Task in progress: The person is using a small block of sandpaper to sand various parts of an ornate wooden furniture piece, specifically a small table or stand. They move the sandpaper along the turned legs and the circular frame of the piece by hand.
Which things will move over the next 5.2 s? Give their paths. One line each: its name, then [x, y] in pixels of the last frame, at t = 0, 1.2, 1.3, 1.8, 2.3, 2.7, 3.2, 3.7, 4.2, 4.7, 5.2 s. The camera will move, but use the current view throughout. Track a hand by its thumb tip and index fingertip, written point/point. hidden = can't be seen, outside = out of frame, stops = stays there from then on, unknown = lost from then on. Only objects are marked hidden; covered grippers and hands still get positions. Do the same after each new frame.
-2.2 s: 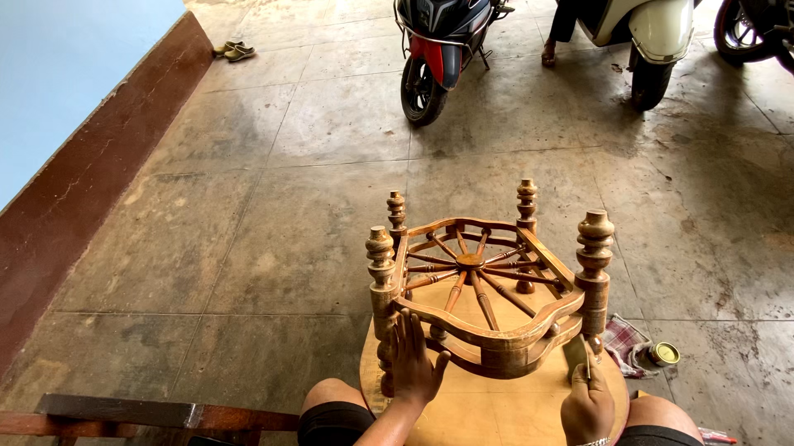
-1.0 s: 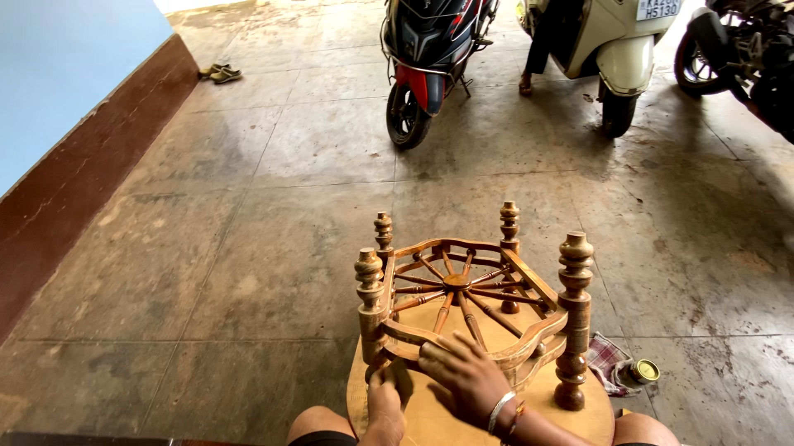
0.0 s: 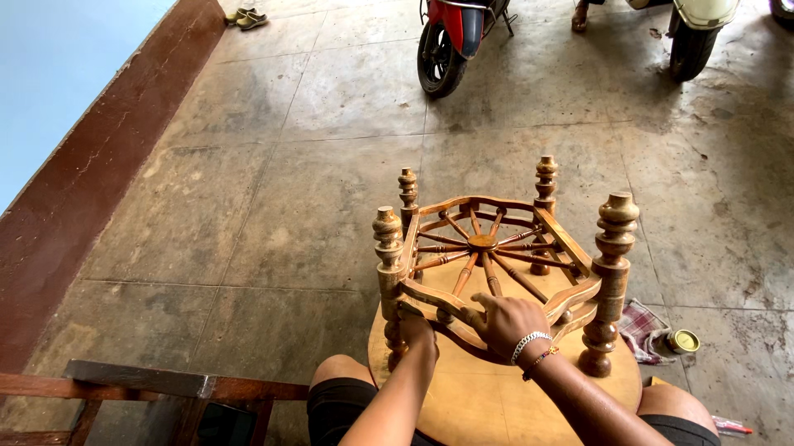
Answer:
folded piece of sandpaper: hidden hidden hidden hidden hidden hidden hidden hidden hidden [452, 341] [628, 319]
left hand: [409, 314]/[418, 318] [449, 332]/[474, 338] [453, 333]/[477, 342] [445, 327]/[467, 331] [387, 305]/[403, 305] [406, 307]/[422, 308] [450, 326]/[465, 331] [446, 311]/[459, 317] [405, 297]/[413, 301] [452, 293]/[456, 301] [497, 310]/[471, 306]
right hand: [470, 312]/[477, 300] [464, 306]/[476, 298] [465, 306]/[477, 297] [462, 306]/[470, 297] [461, 306]/[470, 299] [461, 302]/[473, 297] [463, 302]/[474, 294] [459, 306]/[472, 297] [463, 304]/[476, 300] [506, 326]/[515, 314] [621, 312]/[614, 322]

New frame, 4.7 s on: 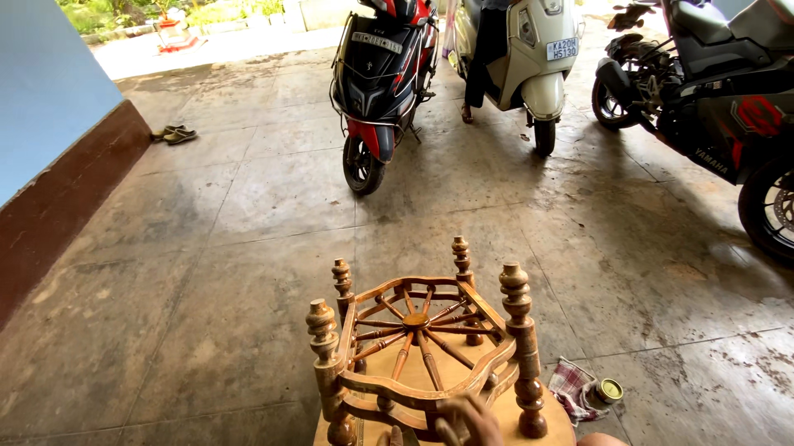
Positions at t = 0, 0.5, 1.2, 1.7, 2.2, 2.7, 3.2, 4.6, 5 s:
ornate round wooden table: [423, 358] [411, 361] [404, 367] [403, 380] [403, 388] [403, 390] [400, 401] [404, 399] [409, 390]
folded piece of sandpaper: [393, 437] [550, 378] [519, 370] [497, 411] [455, 445] [498, 397] [455, 372] [437, 339] [438, 335]
left hand: [387, 383]/[394, 390] [432, 393]/[409, 393] [430, 420]/[396, 389] [326, 391]/[319, 397] [266, 383]/[284, 400] [411, 365]/[390, 341] [451, 387]/[427, 333] [442, 341]/[444, 324] [441, 334]/[448, 315]
right hand: [440, 410]/[446, 395] [542, 372]/[540, 383] [519, 351]/[504, 375] [482, 402]/[489, 405] [440, 433]/[450, 420] [474, 409]/[497, 401] [459, 370]/[459, 365] [449, 331]/[466, 322] [448, 330]/[466, 321]

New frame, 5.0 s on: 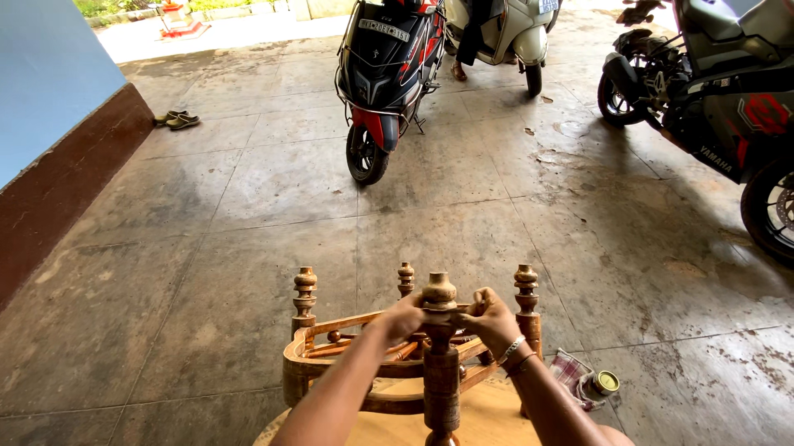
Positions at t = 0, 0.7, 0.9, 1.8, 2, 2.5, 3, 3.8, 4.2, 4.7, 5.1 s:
folded piece of sandpaper: [444, 316] [439, 313] [441, 311] [439, 315] [440, 316] [437, 315] [435, 317] [442, 319] [427, 358] [429, 347] [448, 338]
left hand: [448, 315]/[455, 297] [445, 312]/[448, 301] [441, 315]/[450, 299] [440, 319]/[447, 302] [448, 319]/[446, 305] [437, 317]/[447, 305] [442, 317]/[444, 308] [443, 315]/[449, 305] [431, 362]/[413, 297] [443, 342]/[439, 317] [455, 340]/[443, 323]
right hand: [454, 311]/[473, 303] [457, 305]/[472, 299] [453, 311]/[468, 302] [448, 311]/[465, 304] [455, 311]/[468, 303] [447, 315]/[464, 307] [451, 316]/[465, 307] [457, 318]/[474, 316] [439, 365]/[449, 354] [440, 340]/[447, 339] [456, 334]/[458, 334]

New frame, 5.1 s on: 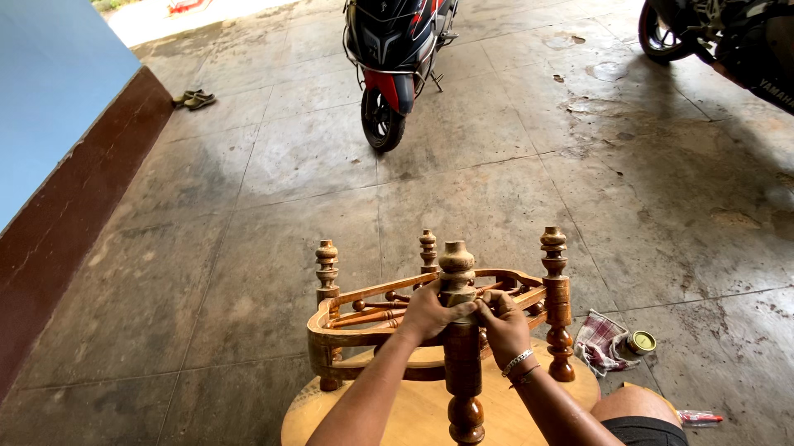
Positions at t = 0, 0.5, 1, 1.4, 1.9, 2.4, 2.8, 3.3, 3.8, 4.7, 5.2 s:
folded piece of sandpaper: [469, 306] [451, 307] [451, 305] [460, 300] [462, 312] [447, 308] [449, 312] [462, 306] [472, 309] [471, 313] [446, 313]
left hand: [476, 307]/[464, 291] [457, 311]/[456, 296] [456, 310]/[459, 291] [467, 310]/[460, 285] [474, 320]/[461, 291] [452, 322]/[461, 290] [454, 324]/[466, 285] [471, 319]/[464, 289] [475, 316]/[457, 298] [468, 322]/[453, 305] [452, 324]/[456, 309]
right hand: [477, 302]/[479, 302] [464, 310]/[470, 308] [455, 312]/[468, 308] [475, 312]/[482, 304] [473, 315]/[478, 311] [464, 319]/[468, 314] [461, 323]/[465, 314] [479, 314]/[476, 307] [477, 307]/[475, 307] [469, 309]/[473, 309] [461, 323]/[464, 321]

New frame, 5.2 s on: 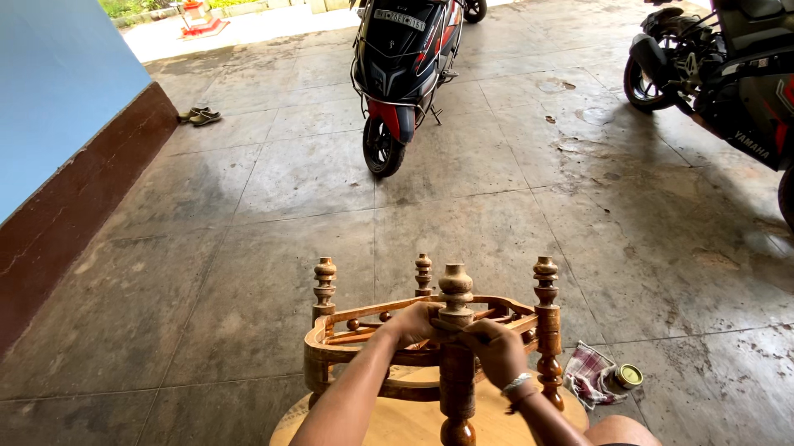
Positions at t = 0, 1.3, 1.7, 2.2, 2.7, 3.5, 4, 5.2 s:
ornate round wooden table: [432, 356] [439, 352] [438, 353] [437, 354] [435, 353] [434, 355] [433, 360] [423, 371]
folded piece of sandpaper: [448, 327] [482, 323] [478, 328] [479, 305] [474, 327] [428, 347] [408, 356] [378, 361]
left hand: [453, 337]/[458, 323] [481, 331]/[458, 315] [474, 397]/[453, 336] [476, 421]/[446, 360] [352, 337]/[338, 344] [300, 320]/[318, 326] [331, 324]/[319, 340] [328, 332]/[317, 345]
right hand: [462, 338]/[465, 335] [476, 325]/[476, 316] [489, 317]/[471, 326] [483, 295]/[462, 304] [472, 338]/[471, 322] [431, 361]/[423, 342] [422, 381]/[392, 361] [391, 377]/[371, 365]

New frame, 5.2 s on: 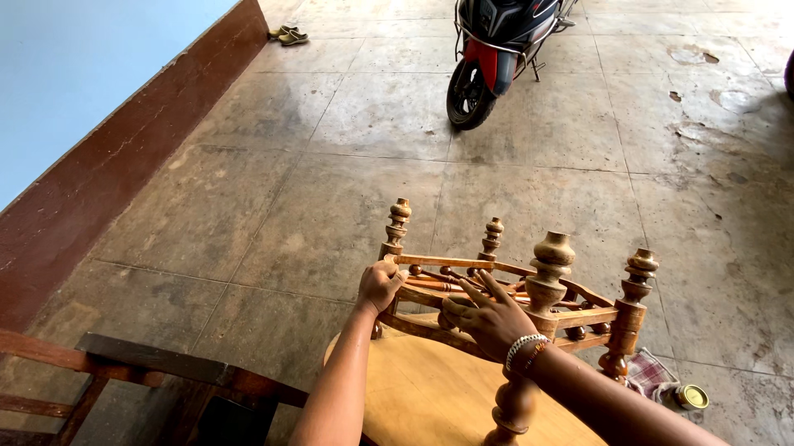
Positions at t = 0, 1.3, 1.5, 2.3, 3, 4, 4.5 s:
ornate round wooden table: [493, 328] [490, 322] [492, 320] [491, 320] [497, 321] [501, 315] [521, 309]
folded piece of sandpaper: [454, 308] [444, 310] [441, 309] [449, 315] [439, 302] [487, 349] [560, 401]
left hand: [405, 271]/[392, 282] [400, 271]/[388, 282] [399, 270]/[390, 281] [408, 271]/[393, 282] [406, 269]/[396, 278] [402, 264]/[397, 273] [445, 342]/[419, 305]
right hand: [466, 325]/[445, 310] [448, 296]/[451, 293] [446, 297]/[447, 292] [455, 300]/[461, 305] [440, 299]/[443, 294] [485, 358]/[481, 346] [557, 402]/[564, 397]

